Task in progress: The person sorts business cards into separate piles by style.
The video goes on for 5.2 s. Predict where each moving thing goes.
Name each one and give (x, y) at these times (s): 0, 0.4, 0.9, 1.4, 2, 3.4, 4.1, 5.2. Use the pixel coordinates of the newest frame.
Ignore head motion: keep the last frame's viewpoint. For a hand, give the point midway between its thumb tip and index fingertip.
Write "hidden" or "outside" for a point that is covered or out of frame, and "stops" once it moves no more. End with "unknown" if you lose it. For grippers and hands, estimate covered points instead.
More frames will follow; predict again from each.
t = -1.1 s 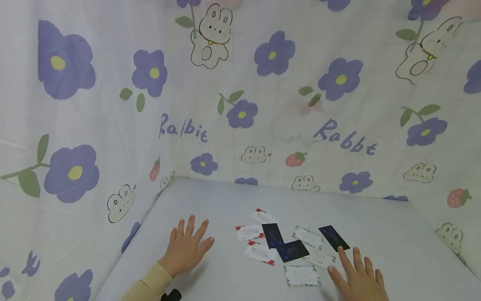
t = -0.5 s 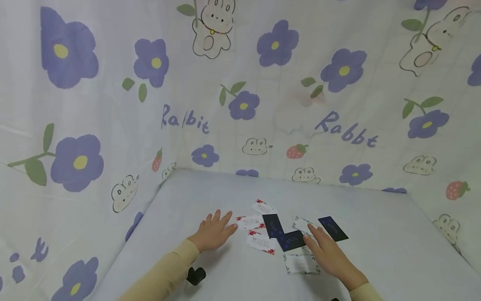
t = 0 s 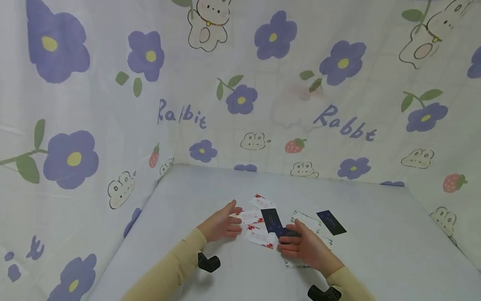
white business card with red flowers: (261, 238) (261, 238) (261, 238) (260, 240) (254, 241) (247, 259) stops
left hand: (244, 201) (244, 205) (244, 207) (246, 208) (241, 211) (224, 225) (205, 217) (218, 207)
right hand: (290, 216) (288, 218) (287, 219) (281, 222) (280, 221) (279, 229) (315, 230) (278, 211)

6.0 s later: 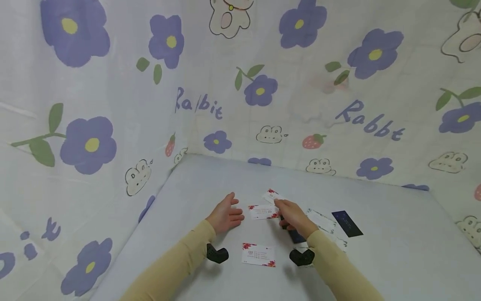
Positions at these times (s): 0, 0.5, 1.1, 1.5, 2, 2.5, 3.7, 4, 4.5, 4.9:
white business card with red flowers: (263, 212) (263, 212) (260, 212) (260, 213) (261, 214) (262, 223) (260, 254) stops
left hand: (240, 194) (242, 191) (244, 192) (244, 192) (245, 192) (246, 197) (243, 224) (243, 224) (238, 223) (220, 215)
right hand: (276, 197) (277, 191) (277, 192) (281, 193) (281, 195) (286, 201) (285, 227) (285, 227) (288, 228) (315, 230)

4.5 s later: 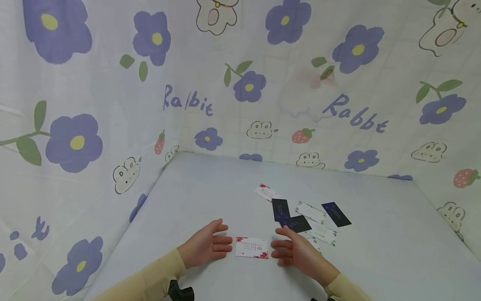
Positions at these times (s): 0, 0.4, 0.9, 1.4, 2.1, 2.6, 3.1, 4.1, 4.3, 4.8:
white business card with red flowers: (267, 192) (267, 192) (267, 192) (267, 192) (267, 192) (267, 192) (267, 192) (269, 196) (270, 197) (263, 212)
dark navy business card: (281, 210) (281, 210) (281, 210) (281, 210) (281, 210) (290, 206) hidden hidden hidden (293, 208)
left hand: (230, 218) (212, 211) (206, 209) (208, 208) (232, 187) (245, 175) (255, 170) (261, 173) (259, 174) (248, 190)
right hand: (279, 221) (305, 222) (316, 222) (315, 222) (285, 191) (293, 188) (293, 184) (291, 184) (292, 185) (288, 196)

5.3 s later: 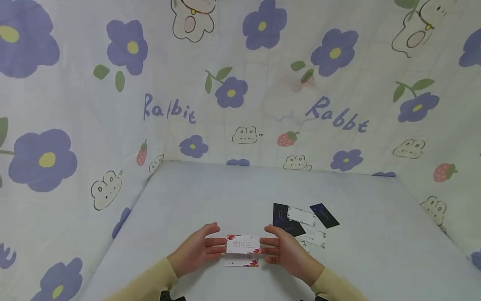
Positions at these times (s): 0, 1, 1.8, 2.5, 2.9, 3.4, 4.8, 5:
white business card with red flowers: (243, 244) (239, 256) (238, 256) (239, 256) (238, 256) (245, 259) stops
left hand: (225, 219) (221, 229) (221, 230) (223, 230) (222, 230) (221, 230) (214, 212) (226, 209)
right hand: (269, 220) (264, 229) (265, 230) (266, 229) (266, 229) (268, 229) (338, 225) (321, 223)

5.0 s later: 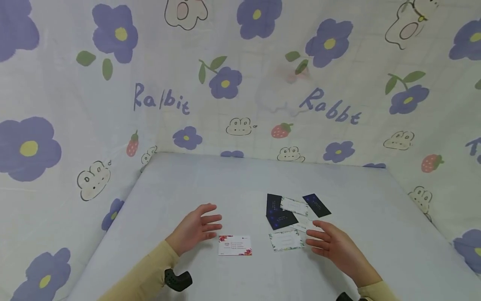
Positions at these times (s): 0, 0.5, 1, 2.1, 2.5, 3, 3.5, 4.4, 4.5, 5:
dark navy business card: (283, 220) (283, 220) (283, 220) (279, 219) (278, 221) (276, 237) (276, 244) stops
left hand: (221, 201) (258, 201) (260, 202) unknown
right hand: (313, 214) (276, 215) (300, 208) (296, 198) (294, 199) (295, 212) (295, 221) (293, 223) (293, 223) (300, 223)

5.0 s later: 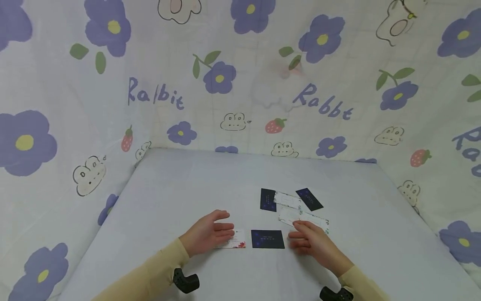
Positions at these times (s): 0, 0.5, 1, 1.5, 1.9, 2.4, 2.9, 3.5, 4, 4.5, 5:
dark navy business card: (268, 199) (268, 199) (268, 199) (268, 199) (268, 199) (268, 199) (268, 199) (268, 201) (265, 202) (262, 203) (259, 203)
left hand: (232, 209) (191, 198) (183, 196) (186, 194) (188, 195) (207, 196) (248, 179) (264, 174) (261, 177) (252, 184) (246, 179)
right hand: (293, 217) (322, 215) (333, 216) (331, 217) (328, 216) (315, 208) (283, 199) (283, 200) (285, 197) (284, 192) (286, 191)

